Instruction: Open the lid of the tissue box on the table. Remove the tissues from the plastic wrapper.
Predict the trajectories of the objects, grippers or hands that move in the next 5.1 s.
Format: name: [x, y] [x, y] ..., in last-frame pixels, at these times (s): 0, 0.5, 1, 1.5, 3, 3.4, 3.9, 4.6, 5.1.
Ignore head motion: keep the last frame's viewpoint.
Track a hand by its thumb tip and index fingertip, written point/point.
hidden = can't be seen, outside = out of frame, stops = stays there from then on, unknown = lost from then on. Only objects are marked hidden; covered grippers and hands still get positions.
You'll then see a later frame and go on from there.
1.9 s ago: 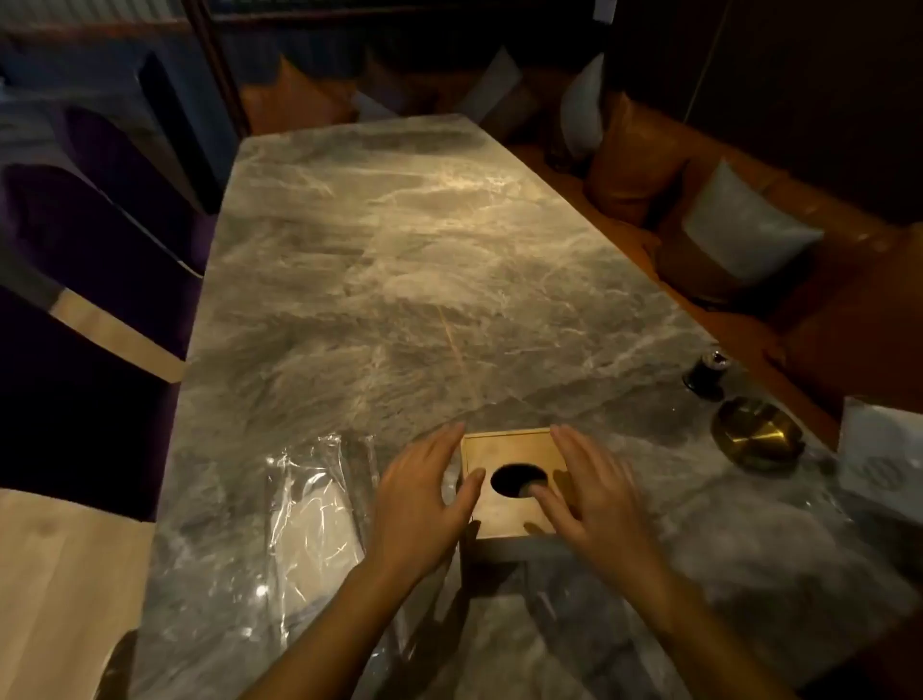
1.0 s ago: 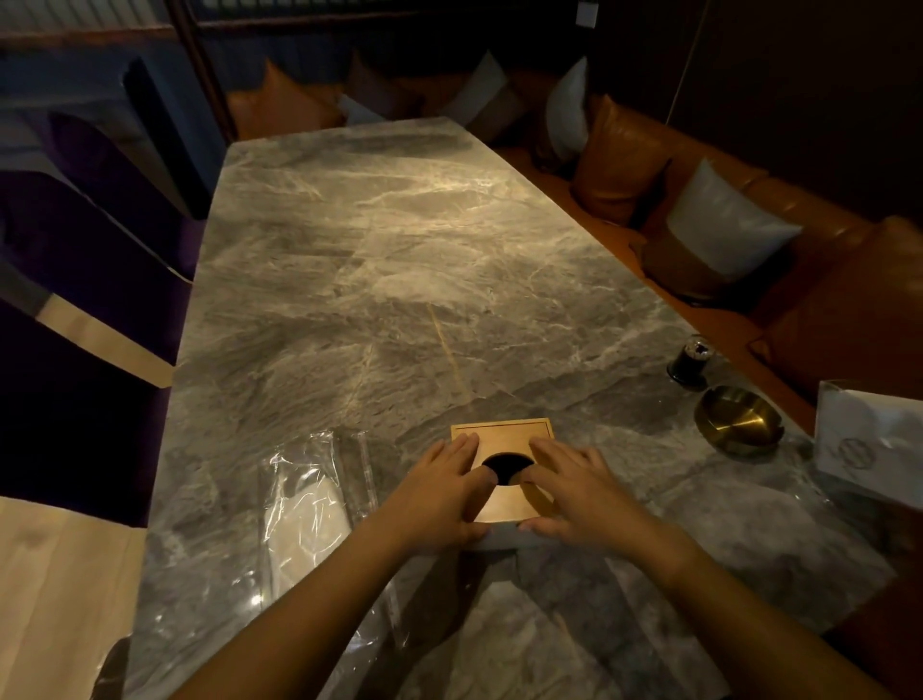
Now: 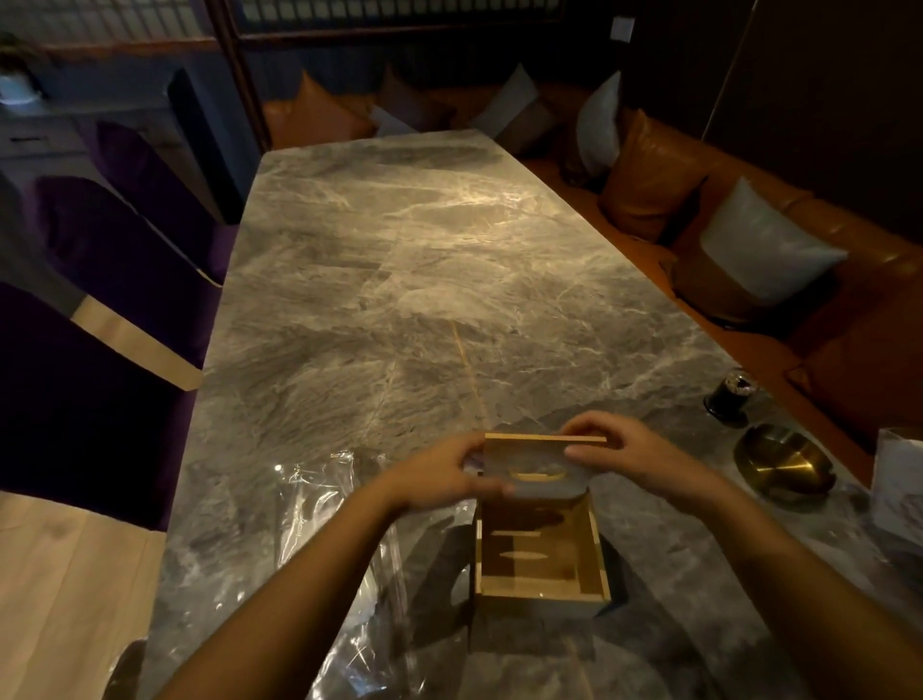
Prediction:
wooden tissue box with hinged lid: [538, 527] [538, 525] [546, 500] [542, 498] [536, 502] stops
stack of white tissues: [317, 537] [317, 537] [317, 537] [317, 537] [270, 567] [206, 612] [205, 596] [185, 574] [224, 635]
clear plastic wrapper: [339, 570] [339, 570] [339, 570] [339, 570] [323, 579] [277, 592] [275, 584] [287, 583] [297, 586]
left hand: [511, 481]/[519, 447] [486, 463]/[500, 458] [489, 450]/[498, 447] [438, 450]/[425, 422] [295, 556]/[293, 574] [159, 631]/[169, 639] [253, 578]/[193, 552] [206, 564]/[189, 565] [179, 666]/[189, 669]
right hand: [557, 450]/[550, 440] [583, 459]/[567, 463] [569, 427]/[567, 441] [532, 424]/[532, 425] [371, 584]/[366, 536] [375, 581]/[366, 538] [319, 600]/[324, 545] [331, 564]/[338, 547] [377, 502]/[381, 473]

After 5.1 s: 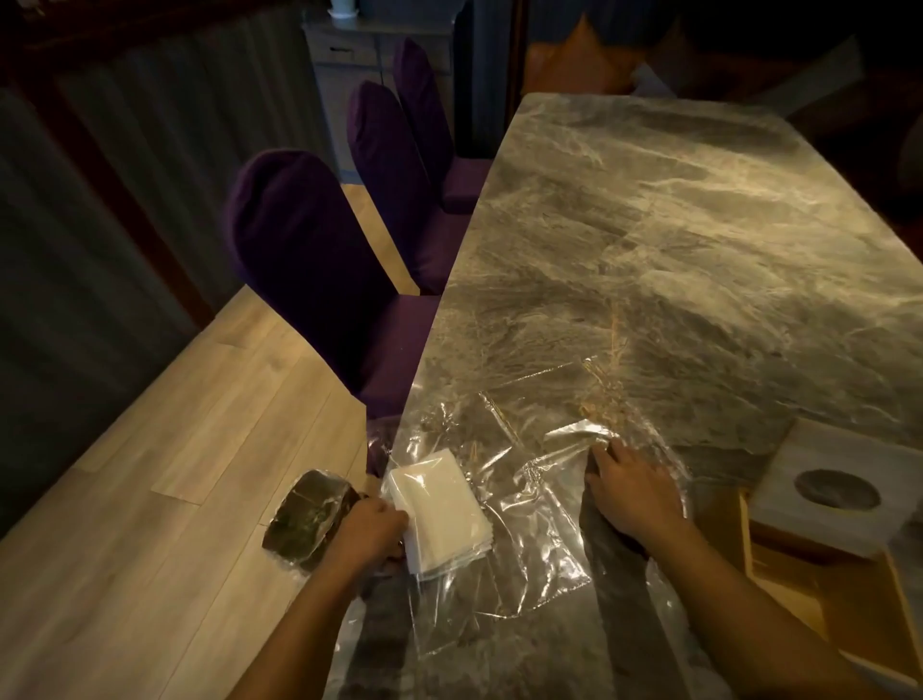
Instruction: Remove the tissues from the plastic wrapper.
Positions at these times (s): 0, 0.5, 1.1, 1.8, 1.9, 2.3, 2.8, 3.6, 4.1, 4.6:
stack of white tissues: [440, 512] [457, 531] [544, 569] [544, 569] [543, 570] [537, 570] [539, 540] [537, 542] [543, 486] [552, 419]
clear plastic wrapper: [505, 505] [528, 500] [500, 487] [519, 487] [518, 488] [510, 498] [526, 495] [530, 480] [538, 448] [556, 425]
left hand: [403, 517]/[406, 523] [460, 490]/[456, 446] [527, 648]/[493, 587] [527, 566]/[505, 517] [518, 556]/[505, 517] [462, 570]/[420, 523] [421, 541]/[422, 558] [437, 544]/[446, 556] [436, 458]/[441, 470] [442, 384]/[448, 392]
right hand: [591, 467]/[595, 441] [541, 526]/[556, 505] [560, 471]/[550, 435] [609, 560]/[637, 525] [614, 562]/[630, 544] [618, 569]/[624, 591] [619, 566]/[621, 584] [618, 580]/[622, 607] [635, 491]/[649, 516] [665, 422]/[678, 450]

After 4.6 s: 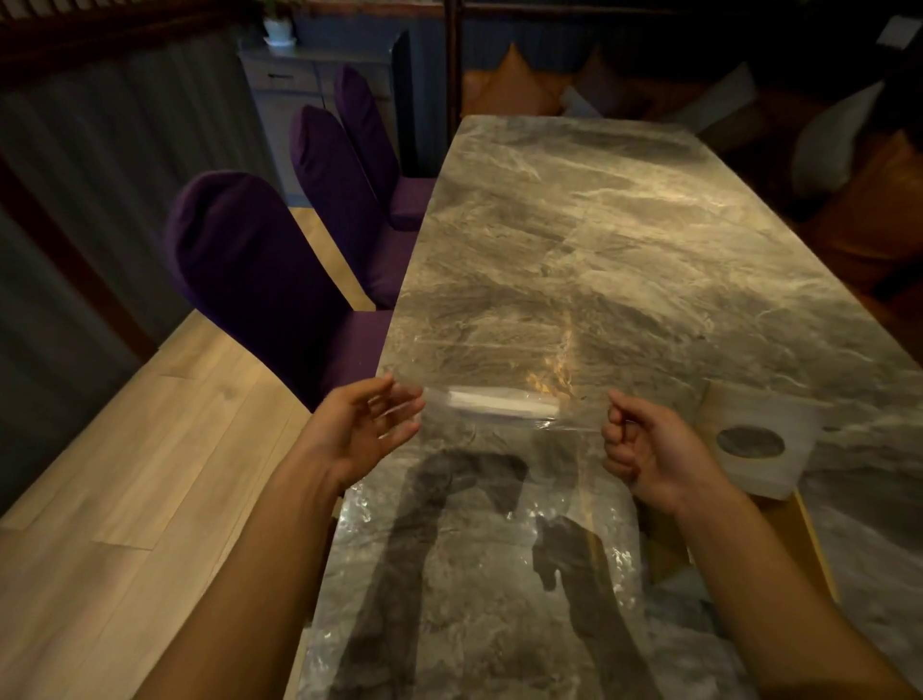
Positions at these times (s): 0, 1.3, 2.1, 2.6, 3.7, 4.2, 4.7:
stack of white tissues: [503, 403] [503, 420] [499, 438] [496, 452] [499, 415] [495, 447] [496, 449]
clear plastic wrapper: [505, 404] [500, 406] [481, 449] [473, 483] [491, 437] [480, 481] [477, 504]
left hand: [398, 380]/[404, 385] [408, 396]/[405, 402] [404, 486]/[406, 470] [404, 482]/[410, 493] [400, 406]/[415, 406] [387, 498]/[386, 499] [464, 483]/[431, 460]
right hand: [603, 395]/[614, 417] [591, 416]/[599, 427] [584, 510]/[579, 489] [570, 500]/[568, 511] [583, 418]/[585, 423] [558, 554]/[570, 567] [555, 491]/[558, 469]

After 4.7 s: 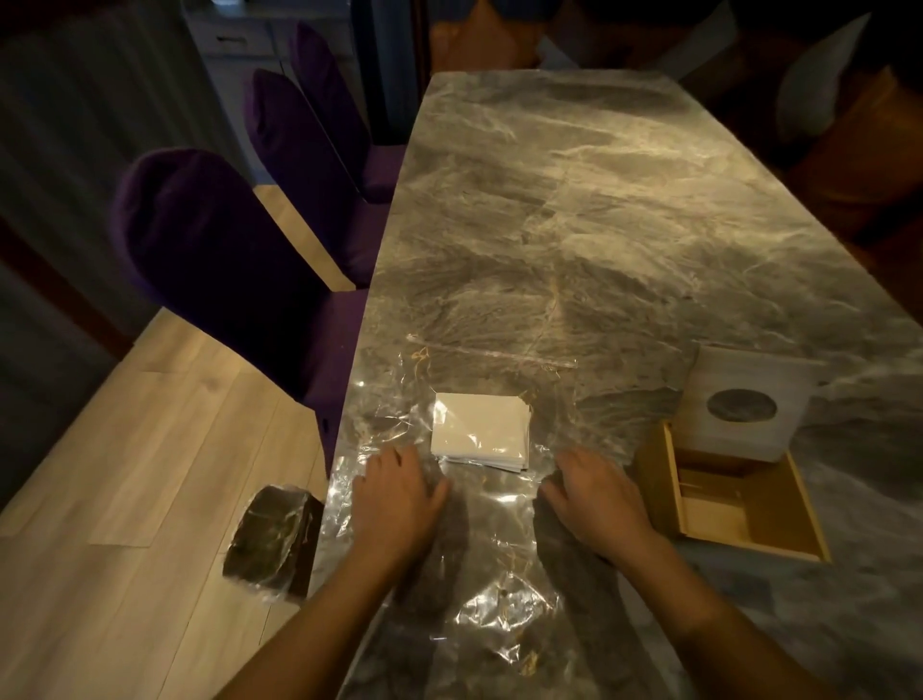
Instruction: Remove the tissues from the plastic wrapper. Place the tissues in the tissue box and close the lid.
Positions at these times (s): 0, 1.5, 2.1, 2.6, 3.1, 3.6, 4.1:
stack of white tissues: [482, 430] [490, 487] [489, 484] [494, 481] [566, 411] [560, 410] [556, 470]
clear plastic wrapper: [464, 488] [454, 478] [450, 479] [450, 477] [456, 467] [472, 488] [468, 472]
left hand: [450, 468]/[415, 446] [397, 521]/[445, 447] [419, 518]/[448, 448] [459, 511]/[451, 443] [489, 499]/[476, 437] [480, 435]/[476, 435] [522, 449]/[531, 435]
right hand: [543, 469]/[546, 446] [547, 436]/[569, 424] [528, 446]/[523, 442] [494, 470]/[514, 448] [567, 398]/[583, 389] [556, 403]/[567, 396] [547, 458]/[549, 443]

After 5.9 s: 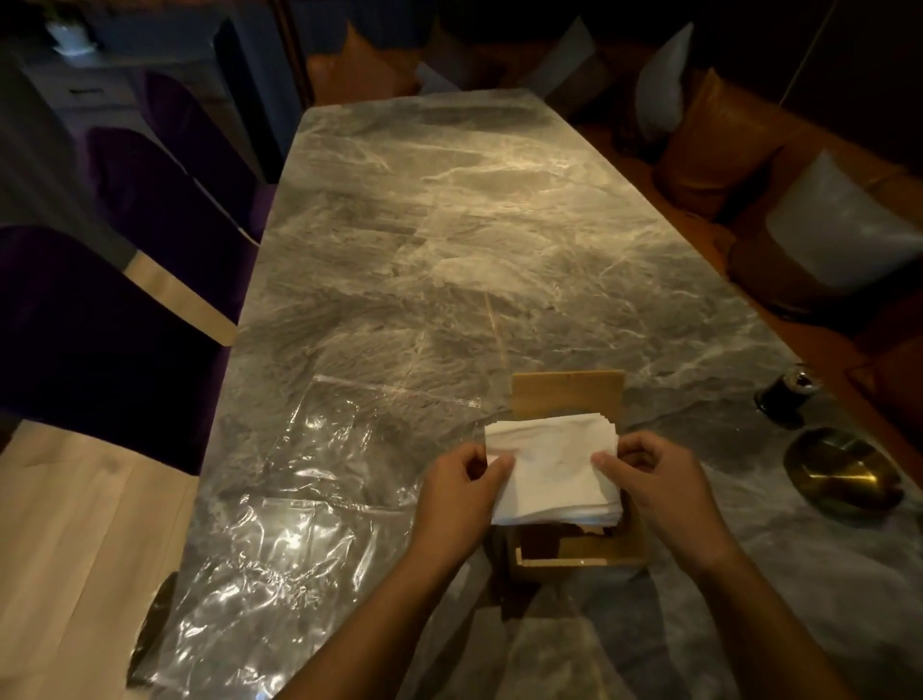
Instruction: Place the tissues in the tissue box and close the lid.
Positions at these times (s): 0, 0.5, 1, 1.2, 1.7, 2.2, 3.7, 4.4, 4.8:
wooden tissue box with hinged lid: [574, 531] [574, 531] [574, 531] [574, 531] [574, 531] [574, 531] [574, 531] [568, 501] [572, 500]
stack of white tissues: [554, 471] [575, 502] [573, 518] [573, 517] [585, 519] [563, 517] [586, 509] stops
left hand: [509, 452]/[513, 466] [536, 478]/[522, 490] [531, 550]/[526, 540] [526, 513]/[516, 507] [538, 508]/[539, 494] [546, 524]/[532, 508] [497, 458]/[485, 419] [503, 455]/[517, 458] [498, 420]/[511, 426]
right hand: [591, 452]/[599, 458] [603, 483]/[616, 489] [592, 500]/[589, 497] [594, 494]/[590, 488] [607, 494]/[604, 496] [569, 526]/[562, 501] [610, 440]/[615, 401] [594, 451]/[599, 451] [625, 426]/[591, 432]

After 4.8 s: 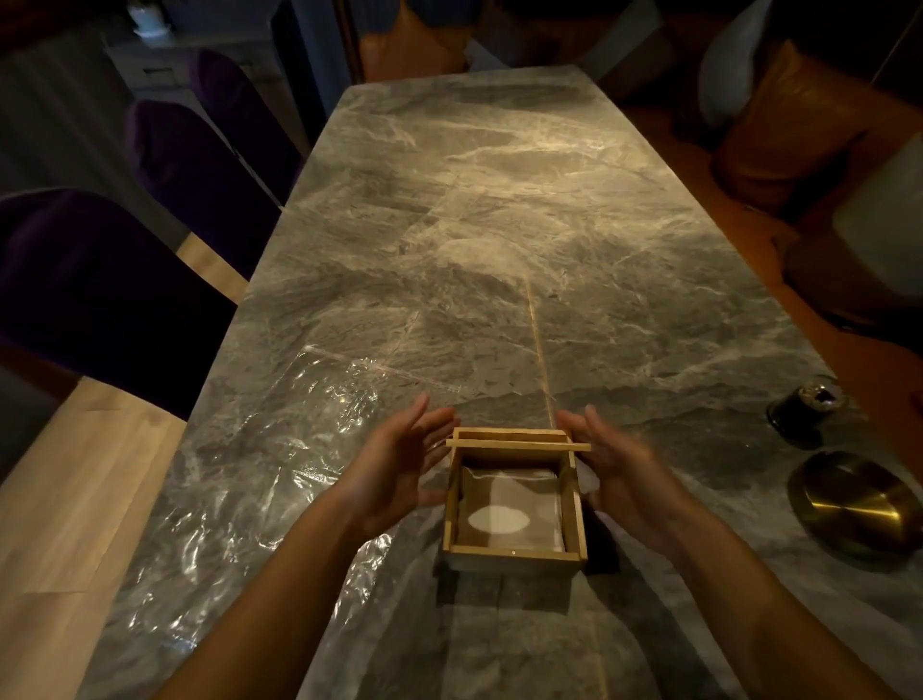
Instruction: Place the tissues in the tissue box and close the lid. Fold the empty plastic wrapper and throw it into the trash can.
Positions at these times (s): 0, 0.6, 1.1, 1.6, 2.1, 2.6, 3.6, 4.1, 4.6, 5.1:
clear plastic wrapper: [274, 498] [274, 498] [274, 498] [274, 498] [268, 532] [282, 532] [277, 531] [265, 552] [252, 432] [272, 534]
left hand: [443, 402]/[469, 412] [493, 497]/[466, 414] [485, 481]/[461, 416] [298, 490]/[294, 443] [261, 589]/[253, 547] [222, 508]/[212, 492] [193, 492]/[199, 495] [182, 466]/[191, 479] [147, 464]/[131, 470] [146, 479]/[198, 469]
right hand: [578, 423]/[545, 426] [542, 489]/[554, 412] [536, 450]/[539, 415] [336, 480]/[342, 439] [319, 537]/[329, 502] [357, 488]/[389, 466] [361, 472]/[360, 464] [369, 445]/[362, 441] [384, 451]/[357, 432] [412, 456]/[374, 456]

